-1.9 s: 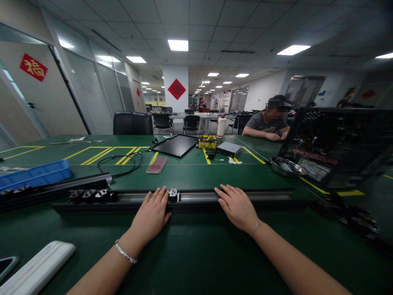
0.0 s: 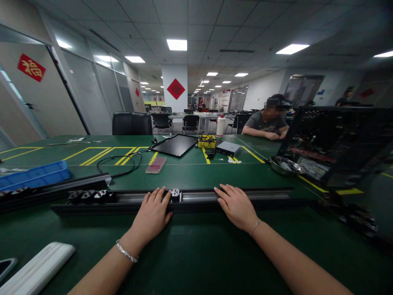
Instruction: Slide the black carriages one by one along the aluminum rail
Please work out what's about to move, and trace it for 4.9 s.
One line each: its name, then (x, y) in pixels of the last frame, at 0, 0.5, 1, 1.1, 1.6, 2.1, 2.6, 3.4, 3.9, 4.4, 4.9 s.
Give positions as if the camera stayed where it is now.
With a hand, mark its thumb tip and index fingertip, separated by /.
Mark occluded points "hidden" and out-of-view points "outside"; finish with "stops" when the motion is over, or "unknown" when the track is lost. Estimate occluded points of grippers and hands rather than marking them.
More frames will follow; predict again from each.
black and silver rail carriage: (176, 195) (177, 195) (178, 195) (178, 194) (179, 195) (180, 195) (180, 195) (181, 195) (182, 195) stops
right hand: (219, 198)/(214, 189) (219, 199)/(214, 189) (219, 199)/(214, 189) (219, 198)/(214, 189) (219, 199)/(214, 188) (200, 210)/(195, 198) (189, 212)/(184, 200) (192, 213)/(186, 201) (193, 212)/(186, 200) (195, 211)/(189, 201) (197, 210)/(189, 200)

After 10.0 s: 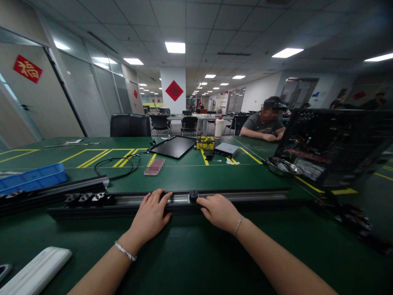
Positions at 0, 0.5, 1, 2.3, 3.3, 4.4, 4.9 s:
black and silver rail carriage: (193, 197) (193, 196) (193, 196) (196, 197) (198, 196) stops
right hand: (203, 209)/(198, 204) (204, 209)/(197, 204) (203, 209)/(198, 204) (207, 209)/(200, 202) (209, 209)/(202, 203) (213, 208)/(204, 201) (212, 209)/(205, 202)

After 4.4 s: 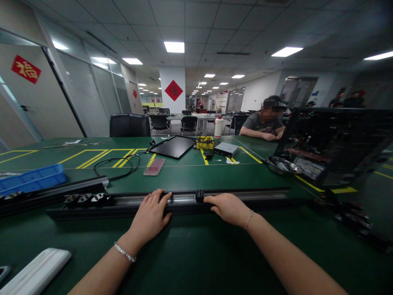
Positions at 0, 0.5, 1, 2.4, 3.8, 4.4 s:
black and silver rail carriage: (200, 196) (201, 196) (202, 196) (203, 196) (206, 195) (208, 195)
right hand: (213, 208)/(204, 201) (212, 209)/(205, 202) (212, 209)/(206, 202) (219, 207)/(208, 202) (218, 206)/(211, 203) (208, 194)/(208, 184)

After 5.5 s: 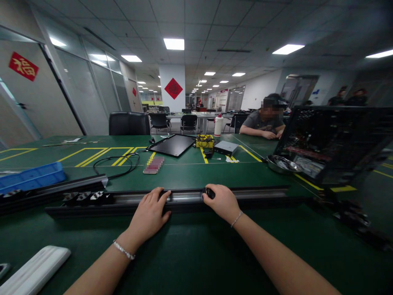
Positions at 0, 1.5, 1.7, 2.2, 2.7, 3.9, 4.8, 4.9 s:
black and silver rail carriage: (209, 193) (214, 193) (214, 193) (214, 193) (215, 193) stops
right hand: (205, 194)/(205, 190) (209, 193)/(210, 192) (210, 193)/(211, 192) (209, 193)/(212, 190) (210, 193)/(212, 191) (211, 192)/(213, 191) stops

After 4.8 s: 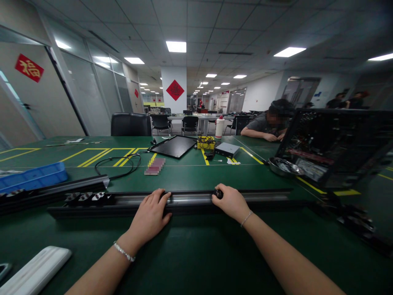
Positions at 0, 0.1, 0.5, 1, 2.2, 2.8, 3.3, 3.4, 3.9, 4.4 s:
black and silver rail carriage: (219, 194) (219, 194) (219, 194) (220, 193) (223, 193) (224, 193) (225, 193) (225, 193) (226, 193) (228, 192)
right hand: (214, 195)/(215, 192) (215, 195)/(216, 192) (213, 194)/(218, 194) (214, 194)/(218, 191) (217, 195)/(222, 194) (218, 195)/(224, 196) (217, 195)/(225, 194) (218, 195)/(225, 193) stops

